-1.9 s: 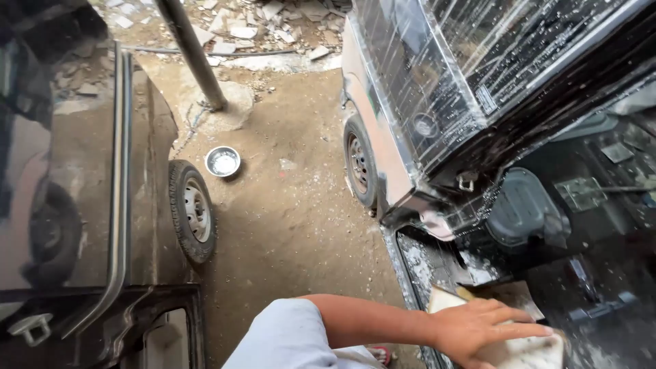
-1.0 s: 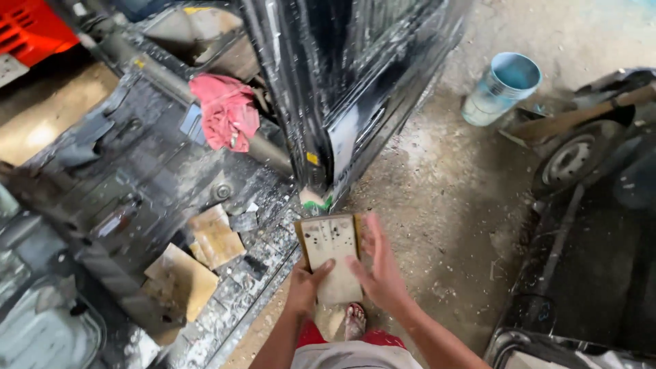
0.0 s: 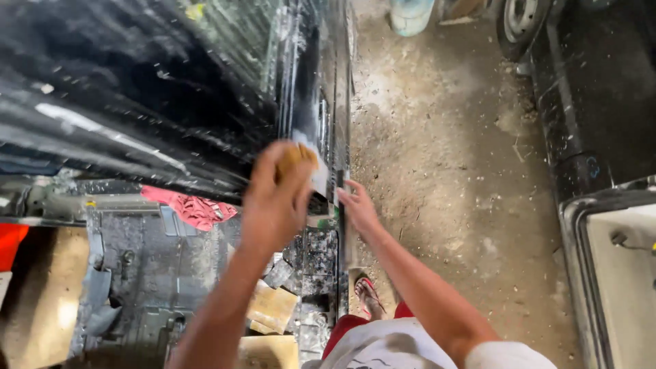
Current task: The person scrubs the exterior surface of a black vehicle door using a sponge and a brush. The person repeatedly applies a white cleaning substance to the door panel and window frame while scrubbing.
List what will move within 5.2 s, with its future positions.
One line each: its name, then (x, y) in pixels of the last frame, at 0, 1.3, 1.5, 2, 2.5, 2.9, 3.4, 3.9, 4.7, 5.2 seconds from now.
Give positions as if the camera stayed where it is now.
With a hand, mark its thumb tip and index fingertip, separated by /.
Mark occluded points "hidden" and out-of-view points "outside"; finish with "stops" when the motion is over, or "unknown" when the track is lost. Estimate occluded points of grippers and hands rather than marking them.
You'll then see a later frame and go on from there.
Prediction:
sanding block wrapped in black sandpaper: (345, 228) (328, 222) (326, 220) (324, 233) (323, 215) (324, 227) (323, 215) (325, 201) stops
yellow-brown sponge: (296, 161) hidden hidden (192, 48) (192, 26) (197, 22) (192, 12) (198, 19) stops
left hand: (310, 185)/(312, 169) (311, 134)/(311, 139) (312, 135)/(313, 137) (215, 16)/outside outside outside outside outside outside outside
right hand: (339, 189)/(349, 179) (324, 171)/(333, 164) (320, 173)/(329, 163) (321, 182)/(330, 169) (319, 173)/(327, 159) (319, 183)/(328, 168) (318, 169)/(328, 155) (321, 161)/(330, 151) stops

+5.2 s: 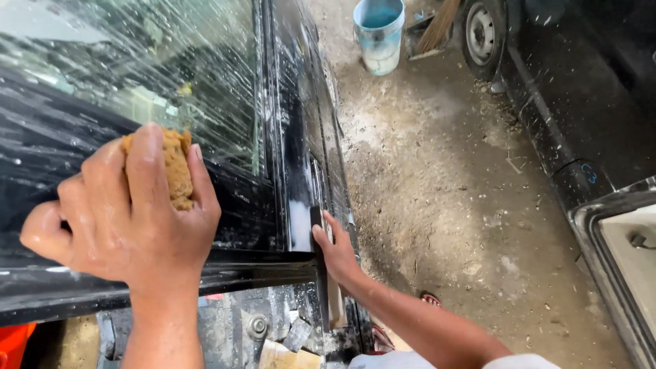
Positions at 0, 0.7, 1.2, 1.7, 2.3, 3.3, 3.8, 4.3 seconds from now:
sanding block wrapped in black sandpaper: (327, 270) (329, 280) (336, 284) (334, 254) (363, 336) hidden hidden outside
yellow-brown sponge: (173, 167) (171, 165) (186, 182) (192, 318) outside hidden hidden hidden
left hand: (194, 140)/(151, 128) (195, 139)/(150, 122) (222, 155)/(176, 143) (301, 311)/(319, 267) outside unknown
right hand: (316, 235)/(325, 218) (321, 239)/(329, 223) (326, 243)/(333, 230) (328, 246)/(333, 232) (342, 303)/(342, 336) (287, 319)/(286, 318) (294, 303)/(286, 297) (338, 293)/(333, 297)

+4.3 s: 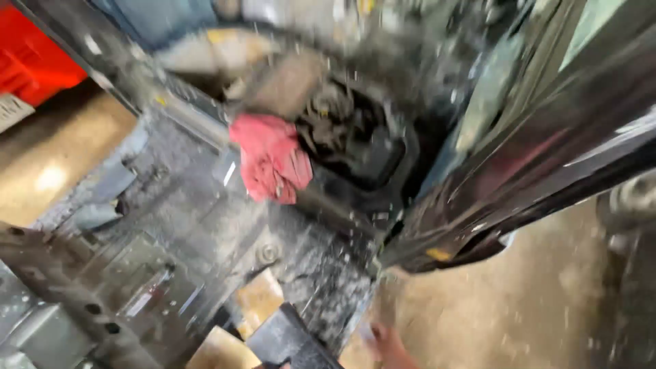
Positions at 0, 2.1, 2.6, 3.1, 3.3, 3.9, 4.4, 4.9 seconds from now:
sanding block wrapped in black sandpaper: (290, 341) (243, 337) (300, 329) (367, 320) outside outside (477, 295) (479, 297)
small pale sandpaper scrap: hidden (391, 296) (292, 258) stops
left hand: (260, 301)/(259, 298) (225, 345)/(218, 362) unknown
right hand: (369, 277)/(360, 276) (399, 300)/(401, 302) (312, 279)/(313, 271) (387, 354)/(374, 335) outside/(429, 368) outside/(521, 343) (505, 256)/(504, 243) (515, 253)/(516, 235)

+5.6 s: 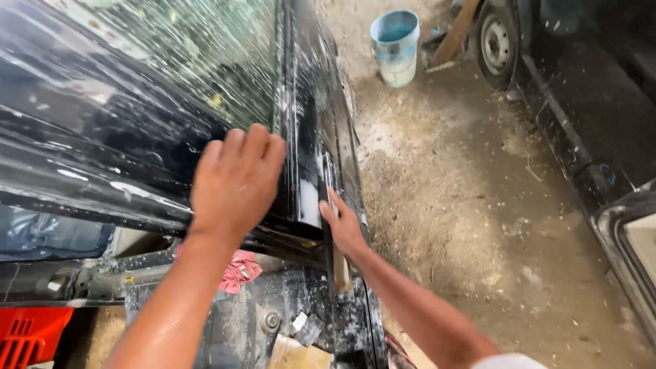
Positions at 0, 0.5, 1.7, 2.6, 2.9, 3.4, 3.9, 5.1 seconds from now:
sanding block wrapped in black sandpaper: (336, 246) (332, 229) (332, 215) (334, 223) (337, 225) (334, 218) (340, 235) (346, 244)
left hand: (272, 147)/(267, 144) (241, 113)/(224, 104) (232, 102)/(216, 100) (231, 101)/(217, 99) (231, 103)/(214, 97) (232, 103)/(217, 101) (232, 102)/(218, 98) (238, 106)/(216, 95)
right hand: (320, 203)/(328, 187) (322, 221)/(324, 195) (325, 216)/(325, 188) (325, 223)/(327, 193) (328, 225)/(328, 196) (325, 215)/(325, 188) (329, 233)/(331, 205) (339, 218)/(341, 204)

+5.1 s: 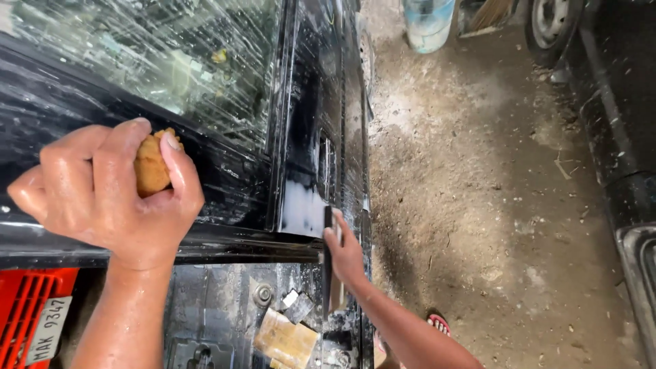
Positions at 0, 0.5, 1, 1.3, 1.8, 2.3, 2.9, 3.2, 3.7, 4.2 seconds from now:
sanding block wrapped in black sandpaper: (332, 261) (328, 259) (323, 255) (324, 256) (323, 285) (323, 282) (324, 268) (332, 265) (333, 270) (342, 264)
left hand: (170, 139)/(144, 119) (166, 138)/(143, 119) (163, 143)/(142, 123) (161, 146)/(138, 121) (167, 144)/(143, 123) (155, 140)/(138, 125) (172, 147)/(140, 124) (173, 134)/(148, 124) (180, 136)/(144, 119) (178, 134)/(143, 119)
right hand: (327, 232)/(334, 213) (318, 230)/(329, 207) (316, 219)/(327, 204) (316, 221)/(328, 203) (316, 248)/(328, 227) (318, 244)/(327, 224) (314, 234)/(326, 214) (324, 234)/(334, 214) (326, 239)/(336, 220) (338, 227)/(345, 214)

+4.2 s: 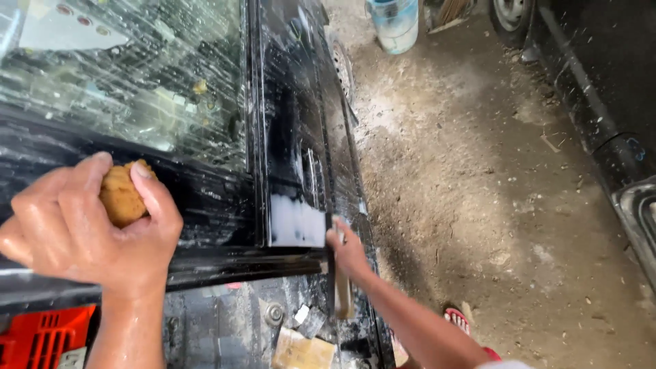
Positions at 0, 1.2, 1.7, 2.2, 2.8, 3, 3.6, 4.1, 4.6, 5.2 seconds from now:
yellow-brown sponge: (124, 194) (119, 195) (127, 201) (119, 196) (119, 193) (116, 194) (120, 186) (118, 197) (114, 197) (106, 196)
left hand: (140, 163)/(105, 155) (133, 168)/(102, 155) (145, 174)/(108, 164) (131, 163)/(98, 158) (131, 160)/(102, 156) (127, 164)/(95, 158) (131, 155)/(100, 149) (131, 168)/(98, 160) (131, 165)/(82, 159) (135, 163)/(62, 161)
right hand: (329, 232)/(335, 219) (330, 232)/(337, 219) (330, 239)/(337, 229) (326, 227)/(335, 215) (313, 239)/(324, 222) (325, 229)/(334, 216) (324, 234)/(330, 219) (325, 228)/(332, 215) (324, 227)/(332, 213) (319, 233)/(325, 218)

